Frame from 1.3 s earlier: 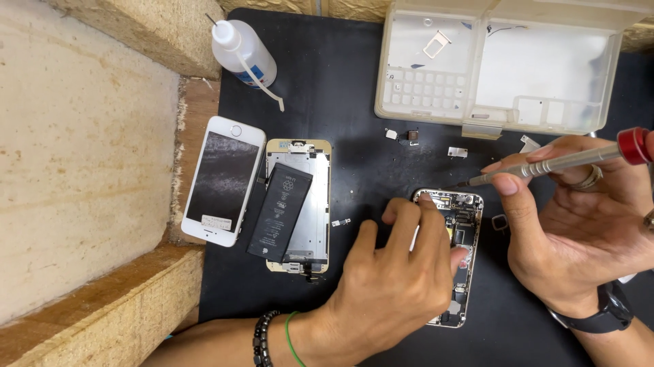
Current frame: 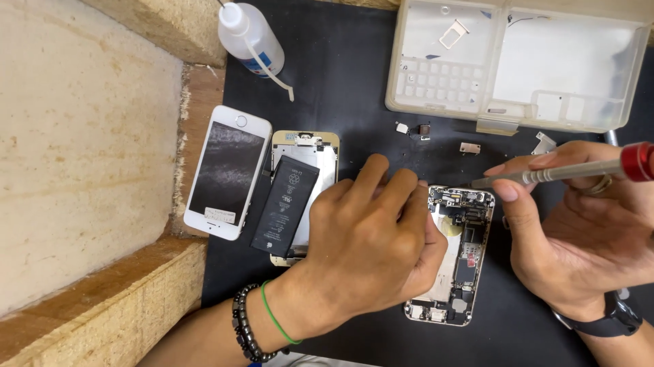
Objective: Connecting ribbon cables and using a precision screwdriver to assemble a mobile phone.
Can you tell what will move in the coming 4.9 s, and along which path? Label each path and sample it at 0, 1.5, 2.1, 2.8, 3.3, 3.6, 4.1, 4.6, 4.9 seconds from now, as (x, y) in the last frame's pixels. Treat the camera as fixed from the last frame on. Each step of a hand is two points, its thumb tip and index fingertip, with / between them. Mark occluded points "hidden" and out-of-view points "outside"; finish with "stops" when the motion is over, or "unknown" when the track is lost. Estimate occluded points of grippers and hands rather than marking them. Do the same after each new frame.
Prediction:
silver precision screwdriver with red cap: (562, 172) (571, 169) (554, 173) (548, 158) (534, 175) (539, 175) (562, 163) (561, 164) (546, 170)
left hand: (416, 214)/(402, 216) (436, 220)/(420, 210) (428, 224)/(422, 202) (416, 213)/(409, 215) (416, 215)/(406, 217) (415, 215)/(405, 220) (430, 206)/(437, 181) (350, 194)/(380, 217) (356, 192)/(379, 218)
right hand: (501, 170)/(550, 199) (510, 173)/outside (495, 173)/(621, 157) (489, 167)/(624, 133) (475, 171)/(596, 160) (478, 172)/(610, 161) (498, 172)/(540, 172) (504, 166)/(563, 161) (492, 174)/(610, 147)

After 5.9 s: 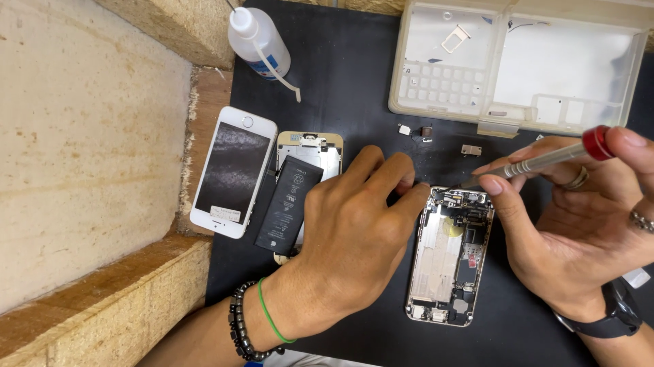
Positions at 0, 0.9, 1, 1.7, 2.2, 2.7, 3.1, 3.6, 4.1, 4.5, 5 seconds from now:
silver precision screwdriver with red cap: (539, 162) (540, 160) (550, 160) (542, 163) (545, 161) (543, 161) (541, 164) (545, 165) (553, 165) (545, 165) (551, 166)
left hand: (376, 186)/(394, 215) (368, 193)/(380, 221) (361, 196)/(378, 221) (363, 195)/(377, 221) (370, 187)/(396, 195) (410, 197)/(409, 209) (421, 197)/(403, 227) (421, 198)/(403, 228) (406, 206)/(401, 234) (413, 212)/(411, 202) (408, 214)/(400, 220)
right hand: (488, 170)/(601, 132) (490, 169)/(601, 125) (500, 168)/(622, 124) (490, 170)/(601, 130) (496, 167)/(603, 124) (492, 168)/(610, 128) (493, 169)/(613, 136) (494, 168)/(622, 137) (502, 170)/(624, 136) (494, 168)/(612, 139) (499, 171)/(618, 139)

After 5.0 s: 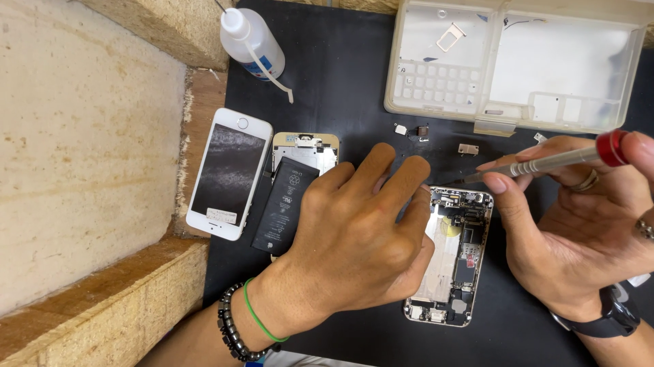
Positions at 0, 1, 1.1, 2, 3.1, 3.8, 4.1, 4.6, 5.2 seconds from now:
silver precision screwdriver with red cap: (546, 164) (497, 183) (500, 183) (586, 151) (590, 156) (588, 163) (589, 164) (590, 171) (535, 204)
left hand: (402, 214)/(394, 220) (375, 183)/(365, 219) (375, 184)/(364, 218) (446, 224)/(448, 195) (447, 210)/(446, 203) (444, 208)/(444, 203) (443, 207)/(444, 198) (415, 192)/(434, 179) (413, 203)/(399, 208)
right hand: (494, 169)/(612, 136) (443, 185)/(546, 159) (445, 185)/(541, 161) (541, 162)/(572, 152) (538, 163)/(573, 163) (531, 169)/(574, 170) (529, 168)/(574, 171) (527, 166)/(578, 177) (482, 200)/(590, 200)

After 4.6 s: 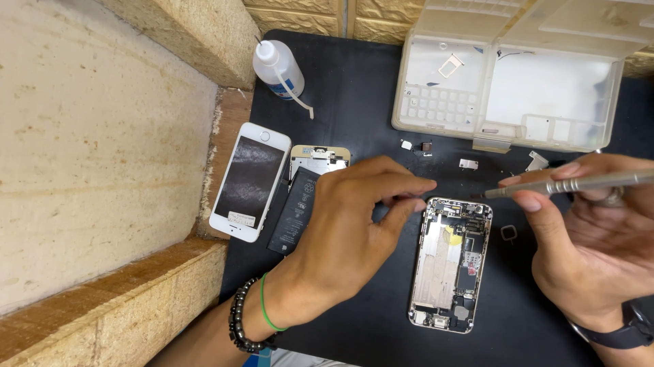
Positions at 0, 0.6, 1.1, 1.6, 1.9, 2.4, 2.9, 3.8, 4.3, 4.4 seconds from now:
silver precision screwdriver with red cap: (577, 185) (527, 212) (522, 214) (516, 212) (516, 212) (522, 217) (519, 217) (503, 213) (503, 216) (511, 221)
left hand: (420, 199)/(436, 187) (418, 210)/(405, 215) (416, 211)/(393, 225) (417, 211)/(396, 223) (416, 212)/(395, 224) (415, 209)/(395, 227) (406, 234)/(431, 206) (429, 245)/(433, 206) (434, 241)/(433, 205) (433, 242)/(432, 206)
right hand: (521, 180)/(567, 190) (482, 210)/(570, 205) (478, 206)/(553, 214) (474, 211)/(553, 212) (470, 210)/(552, 209) (471, 218)/(515, 214) (545, 222)/(504, 216) (469, 220)/(547, 211) (473, 226)/(528, 217) (545, 221)/(499, 214)

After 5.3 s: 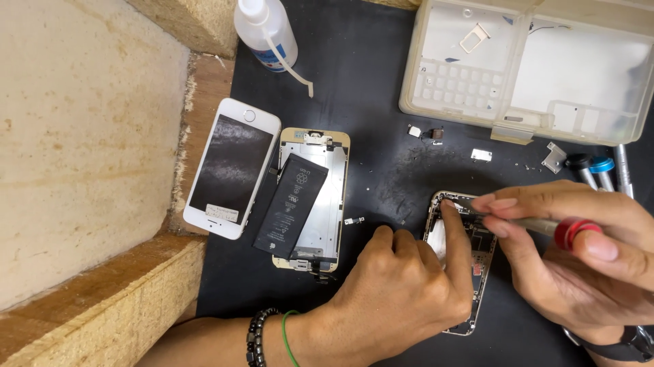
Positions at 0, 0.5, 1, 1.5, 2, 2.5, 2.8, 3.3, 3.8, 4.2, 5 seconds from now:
silver precision screwdriver with red cap: (527, 221) (522, 221) (519, 217) (517, 219) (514, 216) (517, 217) (519, 220) (569, 204) (570, 192) (564, 191) (575, 194)
left hand: (444, 245)/(444, 203) (446, 245)/(445, 204) (441, 247)/(446, 205) (440, 246)/(447, 205) (446, 245)/(446, 204) (438, 245)/(448, 206) (438, 246)/(446, 204) (476, 244)/(448, 206) (463, 221)/(448, 193) (460, 222)/(448, 201) (456, 227)/(445, 212)
right hand: (500, 234)/(504, 209) (490, 223)/(501, 217) (489, 215)/(491, 209) (482, 238)/(500, 200) (520, 243)/(505, 203) (494, 217)/(503, 213) (523, 236)/(555, 267) (530, 187)/(653, 202) (537, 178)/outside (534, 177)/outside (541, 180)/outside

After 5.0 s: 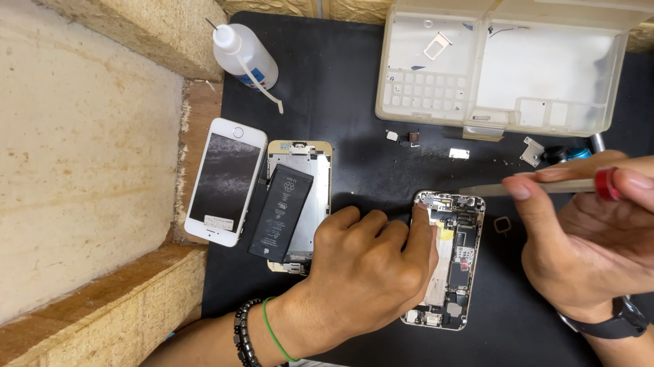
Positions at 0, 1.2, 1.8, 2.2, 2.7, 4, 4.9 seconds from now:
silver precision screwdriver with red cap: (544, 188) (547, 178) (526, 206) (520, 216) (563, 209) hidden hidden
left hand: (431, 225)/(420, 211) (416, 209)/(418, 202) (424, 208)/(418, 190) (421, 209)/(418, 193) (418, 210)/(416, 194) (400, 229)/(407, 196) (398, 236)/(412, 191)
right hand: (514, 176)/(617, 182) (531, 169)/(620, 163) (490, 194)/(596, 200) (485, 205)/(578, 211) (552, 187)/(565, 201) (423, 210)/(422, 195) (428, 206)/(426, 195)

